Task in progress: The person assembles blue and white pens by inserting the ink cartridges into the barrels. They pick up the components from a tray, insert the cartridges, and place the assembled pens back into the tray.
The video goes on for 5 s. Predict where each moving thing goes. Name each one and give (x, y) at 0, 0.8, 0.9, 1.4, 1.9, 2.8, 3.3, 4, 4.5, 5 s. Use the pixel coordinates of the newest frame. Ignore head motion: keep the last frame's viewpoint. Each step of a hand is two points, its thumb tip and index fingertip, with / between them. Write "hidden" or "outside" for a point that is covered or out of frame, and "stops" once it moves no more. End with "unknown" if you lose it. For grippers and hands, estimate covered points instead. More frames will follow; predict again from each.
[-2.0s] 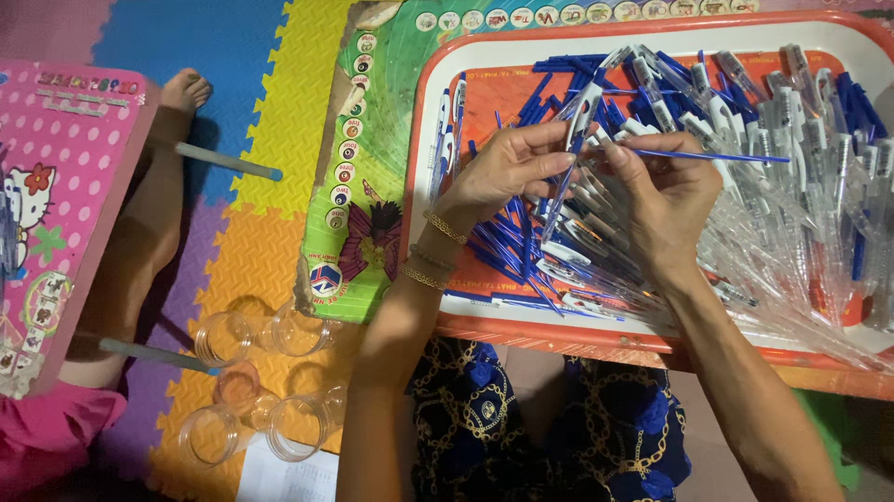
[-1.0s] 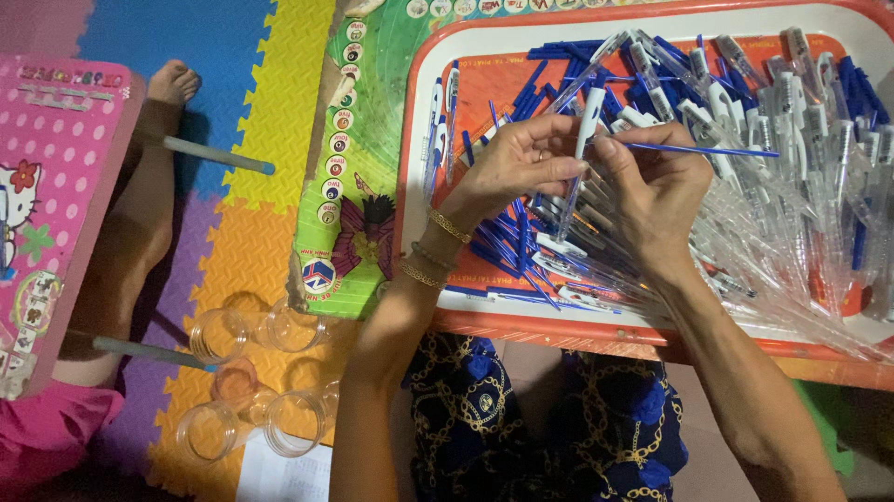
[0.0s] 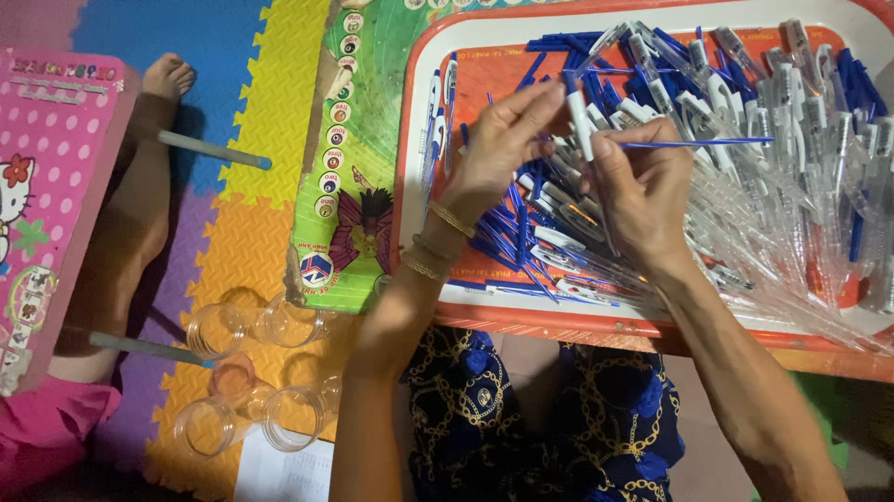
thin blue ink refill: (684, 144) (658, 148) (658, 145) (657, 145) (654, 144) (662, 139) (697, 129) (748, 115) (609, 141) (687, 137)
clear pen with white top: (594, 167) (579, 177) (579, 178) (577, 182) (574, 184) (596, 189) hidden hidden hidden hidden
blue pen plunger with refill: hidden hidden hidden hidden hidden (518, 97) (567, 103) (559, 131) hidden hidden
left hand: (555, 103)/(572, 87) (540, 87)/(554, 93) (545, 89)/(554, 88) (542, 93)/(553, 88) (544, 96)/(555, 95) (516, 78)/(518, 80) (539, 111)/(562, 89) (561, 143)/(568, 123) (570, 152)/(578, 139) (567, 160)/(570, 147)
right hand: (597, 138)/(613, 142) (575, 151)/(586, 155) (576, 149)/(590, 154) (575, 151)/(590, 156) (572, 153)/(584, 161) (585, 160)/(595, 169) (596, 144)/(620, 146) (696, 132)/(711, 137) (608, 152)/(622, 158) (664, 139)/(669, 133)

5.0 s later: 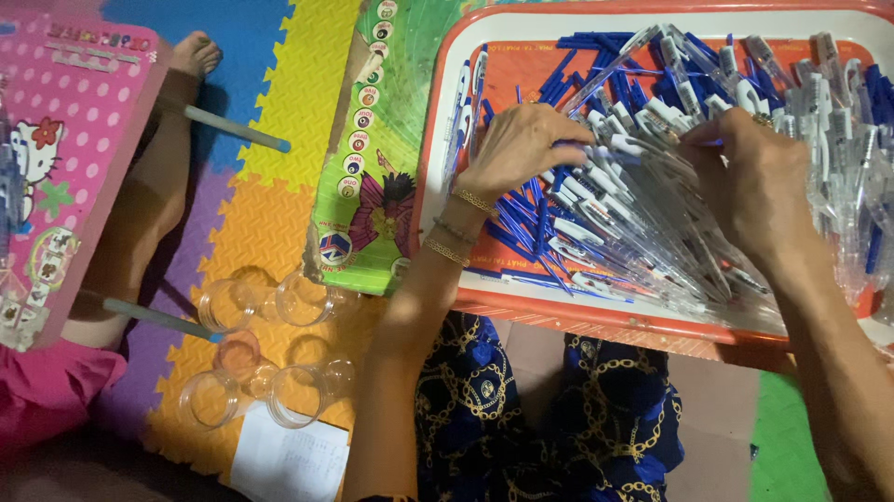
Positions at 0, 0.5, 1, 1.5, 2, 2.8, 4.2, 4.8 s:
thin blue ink refill: (710, 142) (732, 152) (740, 150) (751, 113) (736, 130) (734, 143) (722, 141) (699, 147)
clear pen with white top: hidden hidden hidden (585, 146) (600, 162) (602, 162) (620, 171) (612, 178)
left hand: (589, 158)/(592, 146) (466, 78)/(477, 72) (477, 65)/(476, 39) (588, 120)/(597, 56) (605, 141)/(619, 86) (599, 153)/(622, 92) (606, 109)/(615, 94) (591, 94)/(606, 96)
right hand: (687, 143)/(692, 137) (703, 116)/(705, 126) (677, 130)/(692, 135) (658, 108)/(669, 101) (639, 116)/(655, 107) (643, 130)/(658, 129) (628, 130)/(646, 132) (617, 138)/(628, 139)

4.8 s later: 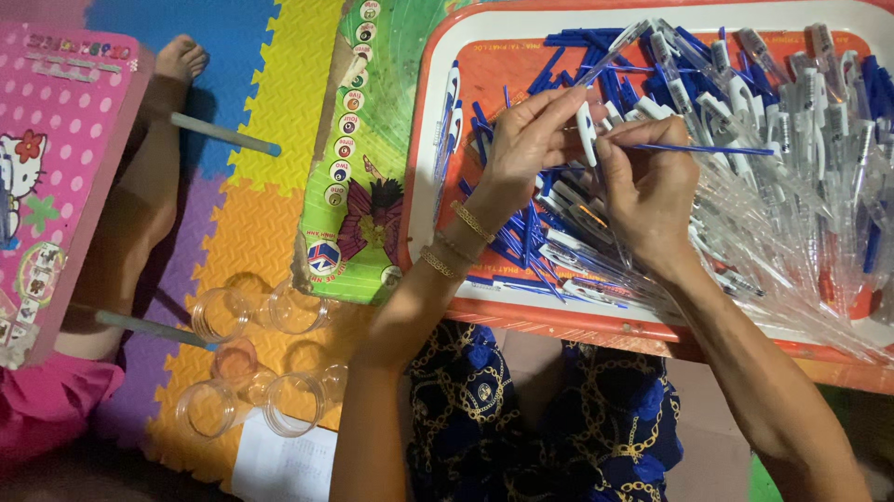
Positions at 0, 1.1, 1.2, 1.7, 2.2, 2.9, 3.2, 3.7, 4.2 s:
thin blue ink refill: (690, 148) (692, 139) (690, 141) (667, 168) (682, 144) (673, 153) (677, 149) (675, 151) (690, 149)
clear pen with white top: (602, 181) (602, 186) (601, 185) (593, 179) (580, 190) (581, 192) (578, 191) (579, 190) (574, 184)
left hand: (578, 95)/(594, 96) (577, 98)/(582, 109) (579, 97)/(588, 108) (582, 101)/(591, 99) (593, 117)/(609, 102) (587, 112)/(598, 112) (587, 108)/(601, 109) (583, 109)/(597, 105) (571, 98)/(590, 96)
right hand: (605, 140)/(618, 141) (600, 141)/(626, 141) (598, 141)/(626, 142) (603, 150)/(608, 151) (596, 152)/(613, 153) (593, 158)/(607, 157) (590, 155)/(607, 156) (589, 156)/(603, 158) (596, 149)/(612, 149)

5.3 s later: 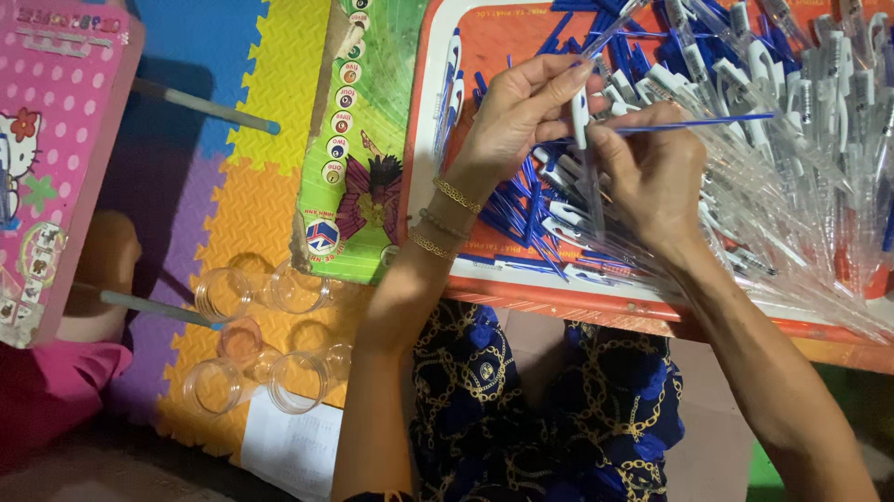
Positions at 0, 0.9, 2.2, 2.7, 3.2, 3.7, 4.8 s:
thin blue ink refill: (687, 123) (704, 107) (673, 147) (674, 123) (676, 98) (677, 71) (723, 79)
clear pen with white top: (588, 162) (607, 160) hidden hidden hidden hidden hidden
blue pen plunger with refill: hidden (503, 83) (544, 65) hidden hidden hidden hidden
left hand: (583, 73)/(595, 66) (503, 32)/(510, 17) (553, 44)/(543, 89) (576, 101)/(578, 94) (578, 97)/(581, 91) (442, 79)/(451, 87) (552, 114)/(569, 48)
right hand: (596, 126)/(603, 132) (604, 132)/(620, 139) (665, 143)/(663, 152) (669, 66)/(654, 89) (641, 50)/(648, 41) (632, 74)/(633, 72) (629, 97)/(633, 83)

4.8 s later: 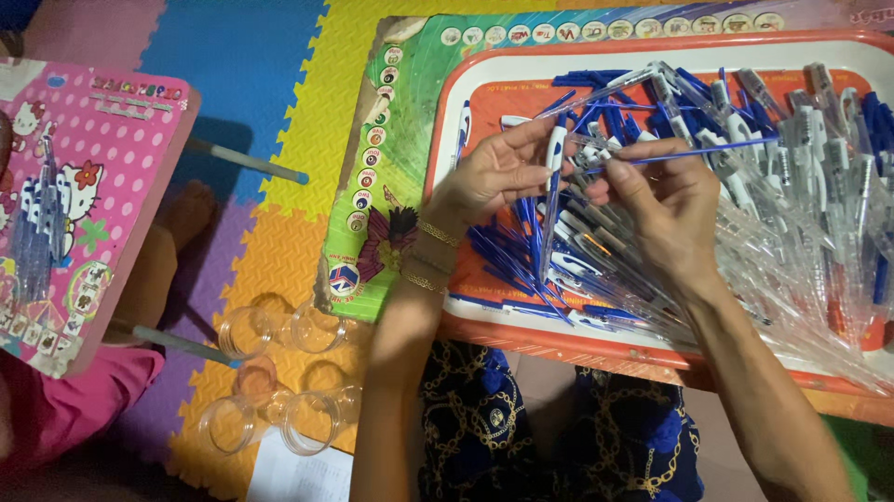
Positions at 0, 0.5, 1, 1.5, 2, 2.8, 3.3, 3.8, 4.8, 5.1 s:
thin blue ink refill: (691, 151) (671, 172) (653, 183) (652, 182) (654, 180) (630, 170) (622, 178) (611, 186) (675, 200) (700, 193)
clear pen with white top: (550, 195) (554, 203) (556, 204) (562, 204) (568, 204) (556, 206) (555, 206) (554, 207) hidden hidden
blue pen plunger with refill: hidden hidden hidden hidden hidden hidden hidden hidden (481, 138) (513, 131)
left hand: (548, 175)/(562, 122) (550, 179)/(567, 133) (553, 182)/(567, 137) (558, 186)/(568, 141) (564, 181)/(571, 143) (527, 142)/(537, 135) (525, 135)/(530, 143) (531, 129)/(529, 145) (449, 108)/(469, 115) (519, 128)/(524, 124)
right hand: (612, 164)/(616, 151) (603, 171)/(614, 161) (587, 187)/(605, 176) (574, 188)/(594, 177) (574, 182)/(591, 178) (560, 189)/(575, 183) (561, 187)/(573, 184) (556, 191)/(566, 189) (646, 206)/(646, 212) (667, 209)/(667, 212)

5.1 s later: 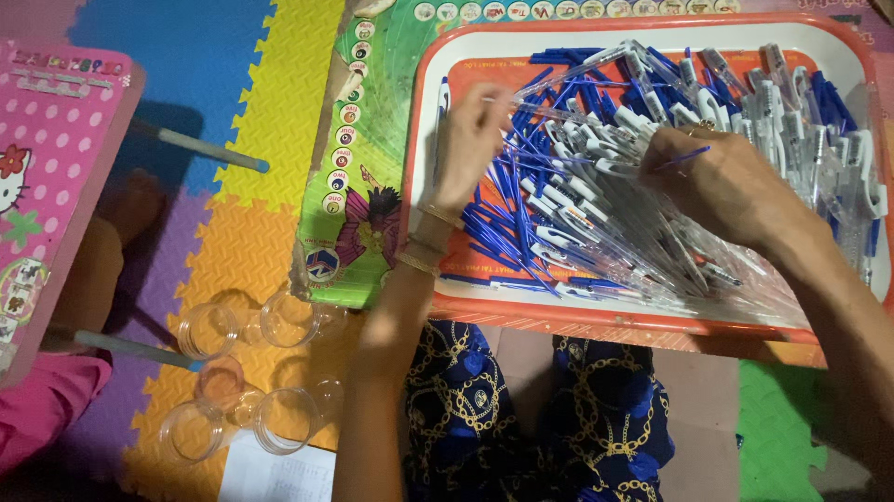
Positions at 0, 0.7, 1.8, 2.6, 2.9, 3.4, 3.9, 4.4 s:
thin blue ink refill: (682, 158) (671, 157) (642, 167) (650, 157) (650, 99) (634, 111) (633, 122) (626, 131)
clear pen with white top: hidden hidden hidden hidden (517, 128) (537, 140) (536, 148) (538, 151)
left hand: (508, 96)/(510, 94) (576, 177)/(584, 149) (443, 116)/(454, 120) (448, 93)/(438, 81) (513, 93)/(514, 51) (530, 136)/(533, 77) (530, 144)/(532, 87) (534, 149)/(534, 99)
right hand: (652, 175)/(650, 177) (648, 173)/(647, 179) (613, 165)/(615, 163) (598, 148)/(600, 142) (592, 101)/(590, 90) (570, 114)/(581, 104) (560, 130)/(577, 118) (555, 136)/(569, 125)

